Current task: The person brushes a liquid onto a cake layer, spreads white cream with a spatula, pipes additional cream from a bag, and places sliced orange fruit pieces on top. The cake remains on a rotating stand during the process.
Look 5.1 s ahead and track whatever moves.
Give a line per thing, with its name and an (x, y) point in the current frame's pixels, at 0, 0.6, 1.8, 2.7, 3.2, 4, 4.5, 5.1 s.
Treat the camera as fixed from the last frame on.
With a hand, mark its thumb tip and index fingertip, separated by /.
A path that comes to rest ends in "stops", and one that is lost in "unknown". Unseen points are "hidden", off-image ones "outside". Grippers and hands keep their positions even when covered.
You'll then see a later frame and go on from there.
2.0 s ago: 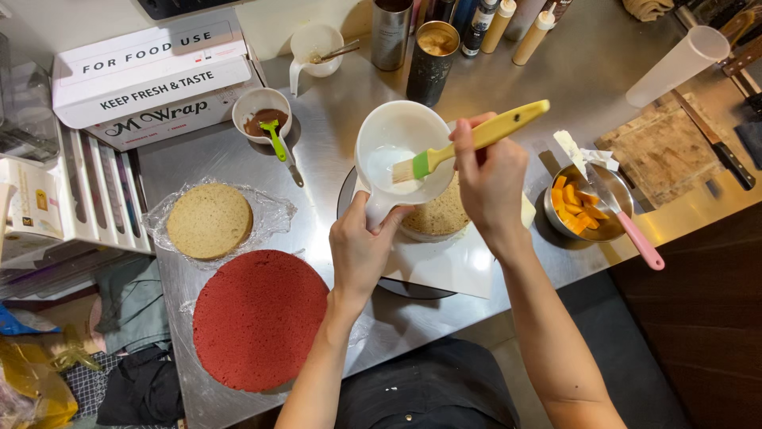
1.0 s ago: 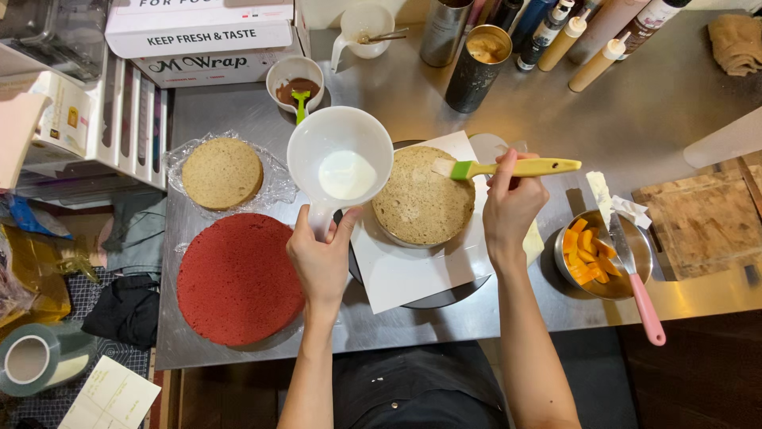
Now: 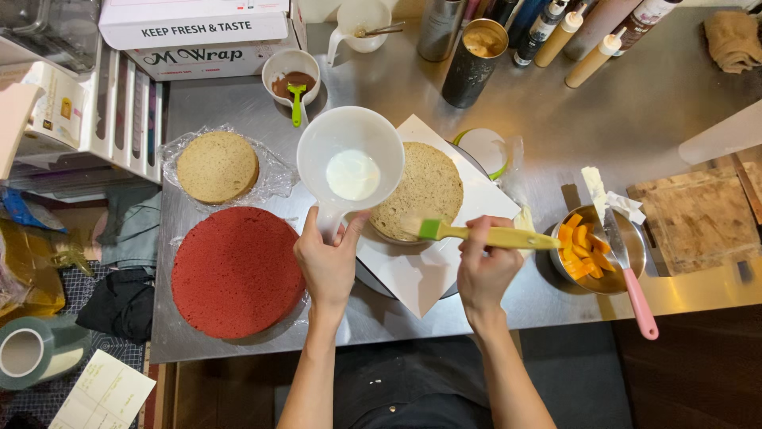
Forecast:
white plastic measuring cup: (350, 160) (357, 163) (289, 143) (358, 92) (371, 94) stops
yellow and green pastry brush: (482, 235) (436, 152) (471, 154) (401, 80) stops
pink-handled icing spatula: (620, 255) (620, 255) (620, 255) (620, 255) (611, 247) (484, 202) (530, 253) (476, 260)
left hand: (366, 213)/(342, 215) (368, 218)/(343, 213) (301, 188)/(286, 185) (356, 124)/(349, 124) (354, 128)/(339, 104) (384, 273)/(344, 263) (374, 269)/(328, 251) (351, 273)/(344, 257)
right hand: (482, 217)/(472, 227) (417, 141)/(413, 152) (463, 136)/(455, 145) (421, 53)/(438, 55) (612, 268)/(635, 262) (515, 232)/(492, 206) (553, 284)/(530, 256) (494, 288)/(479, 258)

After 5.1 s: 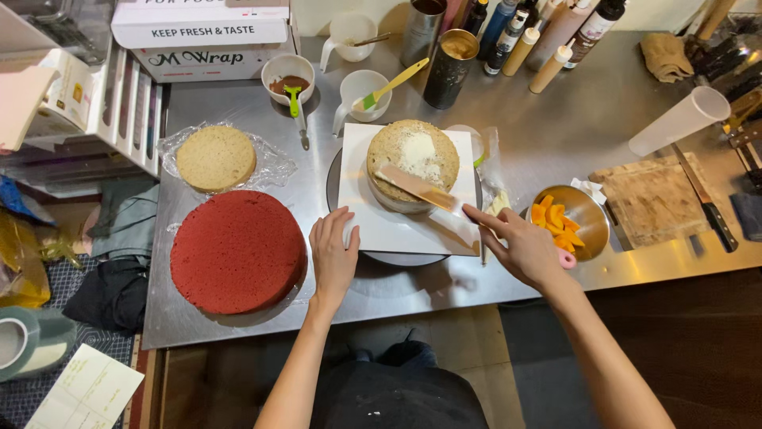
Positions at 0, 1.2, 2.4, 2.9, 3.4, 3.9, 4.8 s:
pink-handled icing spatula: (467, 212) (588, 215) (627, 207) stops
round sponge cake on square white board: (412, 163) (436, 148) stops
round dark cake turntable: (405, 197) (429, 186) stops
dark metal fridge door: hidden hidden (589, 312) outside outside outside hidden
nearly empty clear piping bag: hidden hidden hidden hidden (630, 281) outside (597, 165)
left hand: (356, 230)/(350, 216) (381, 238)/(379, 219) (650, 356)/(654, 334) (609, 259)/(591, 239) (633, 289)/(646, 282) outside (644, 200)/(682, 158)
right hand: (483, 232)/(469, 206) (589, 225)/(598, 227) (569, 290)/(573, 284) outside outside (753, 333)/outside (534, 122)/(541, 71)

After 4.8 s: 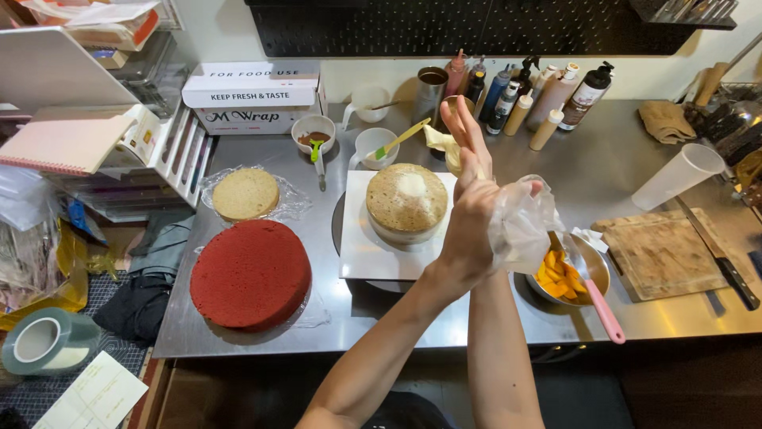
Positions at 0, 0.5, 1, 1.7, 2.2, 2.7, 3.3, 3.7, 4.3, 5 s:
nearly empty clear piping bag: (488, 197) (429, 214) (424, 227) (449, 221) (463, 233) (462, 235) (462, 267) (621, 360) outside hidden
left hand: (516, 222)/(532, 187) (451, 250)/(451, 205) (436, 262)/(442, 215) (483, 232)/(492, 212) (496, 254)/(519, 228) (490, 262)/(503, 229) (473, 277)/(484, 264) outside/(697, 386) outside (735, 346)/(736, 331)
right hand: (443, 164)/(451, 127) (414, 164)/(407, 131) (405, 177)/(400, 134) (406, 179)/(412, 175) (416, 183)/(422, 179) (412, 181)/(415, 177) (422, 207)/(415, 200) (665, 389)/(642, 334) outside (655, 322)/(659, 310)

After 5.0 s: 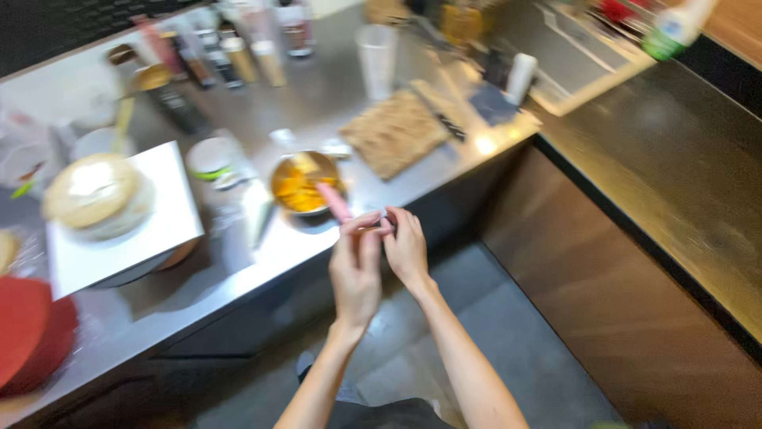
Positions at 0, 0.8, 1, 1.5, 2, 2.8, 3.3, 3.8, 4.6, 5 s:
pink-handled icing spatula: (317, 180) (197, 196) (132, 218) (142, 197) (166, 188) (173, 202) (175, 206) (156, 241) (147, 220) (143, 235)
round sponge cake on square white board: (95, 193) (155, 224) (158, 222) (150, 222) (159, 228) (135, 242) (131, 238) (137, 235) (139, 236) (133, 244)
round dark cake turntable: (125, 223) (134, 260) (135, 260) (132, 253) (134, 256) (122, 251) (115, 254) (121, 266) (131, 261) (139, 256)
left hand: (370, 232)/(373, 218) (104, 334)/(107, 331) (96, 329)/(103, 324) (120, 328)/(115, 327) (46, 351)/(65, 340) (54, 374)/(90, 347) (53, 376)/(113, 336) outside/(75, 343) outside/(55, 346) (44, 392)/(103, 336)
right hand: (386, 222)/(389, 210) (206, 214)/(203, 198) (150, 227)/(115, 215) (155, 204)/(129, 195) (177, 192)/(154, 189) (183, 204)/(155, 206) (186, 212)/(163, 205) (162, 251)/(143, 238) (147, 235)/(128, 222) (146, 242)/(122, 237)

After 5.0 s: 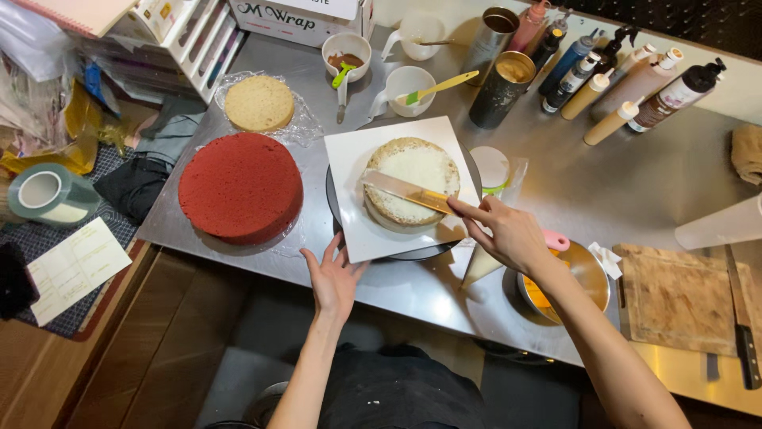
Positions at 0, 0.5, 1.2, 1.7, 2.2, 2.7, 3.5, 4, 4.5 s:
pink-handled icing spatula: (462, 209) (472, 164) (543, 242) (588, 279) (582, 287) stops
round sponge cake on square white board: (411, 181) (404, 176) (390, 170) (399, 171) (399, 171) (399, 171) (399, 171) (393, 164) (393, 167)
piping bag full of white cream: (483, 260) (483, 260) (483, 260) (483, 260) (501, 241) (537, 241) (476, 189) (461, 162) (464, 119)
left hand: (300, 250)/(342, 233) (319, 250)/(352, 238) (267, 215)/(311, 203) (297, 234)/(331, 223) (304, 249)/(329, 236) (517, 228)/(495, 150) (497, 250)/(495, 212) (333, 241)/(341, 230) (320, 226)/(322, 214)
right hand: (467, 222)/(453, 201) (480, 179)/(469, 161) (542, 254)/(536, 244) (593, 282)/(611, 282) (512, 222)/(530, 218) (539, 200)/(519, 202) (499, 170)/(495, 162) (482, 133)/(471, 151) (474, 92)/(470, 102)

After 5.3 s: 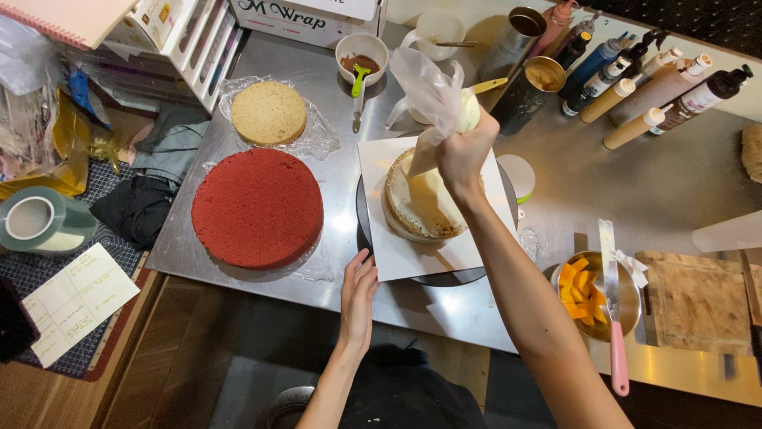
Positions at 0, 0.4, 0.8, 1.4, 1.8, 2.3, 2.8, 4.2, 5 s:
pink-handled icing spatula: (613, 305) (613, 305) (613, 305) (613, 305) (613, 305) (620, 309) (528, 212) (548, 214) (523, 235)
round sponge cake on square white board: (429, 193) (430, 191) (429, 194) (434, 204) (431, 202) (431, 202) (425, 195) (418, 183) (417, 180)
round dark cake turntable: (436, 211) (431, 209) (430, 212) (433, 212) (426, 211) stops
piping bag full of white cream: (446, 125) (521, 132) (525, 181) (460, 177) (549, 272) (331, 275) (330, 270) (320, 239) (360, 284)
left hand: (368, 268)/(366, 250) (373, 278)/(371, 258) (396, 292)/(392, 274) (422, 305)/(416, 283) (435, 335)/(487, 310) (342, 289)/(342, 248) (340, 280)/(335, 254) (328, 251)/(324, 228) (370, 299)/(359, 269)
right hand: (444, 106)/(441, 107) (523, 105)/(522, 95) (521, 161)/(519, 157) (452, 164)/(449, 162) (521, 307)/(523, 249) (628, 316)/(647, 318) (546, 234)/(540, 211) (565, 228)/(549, 208) (538, 255)/(525, 234)

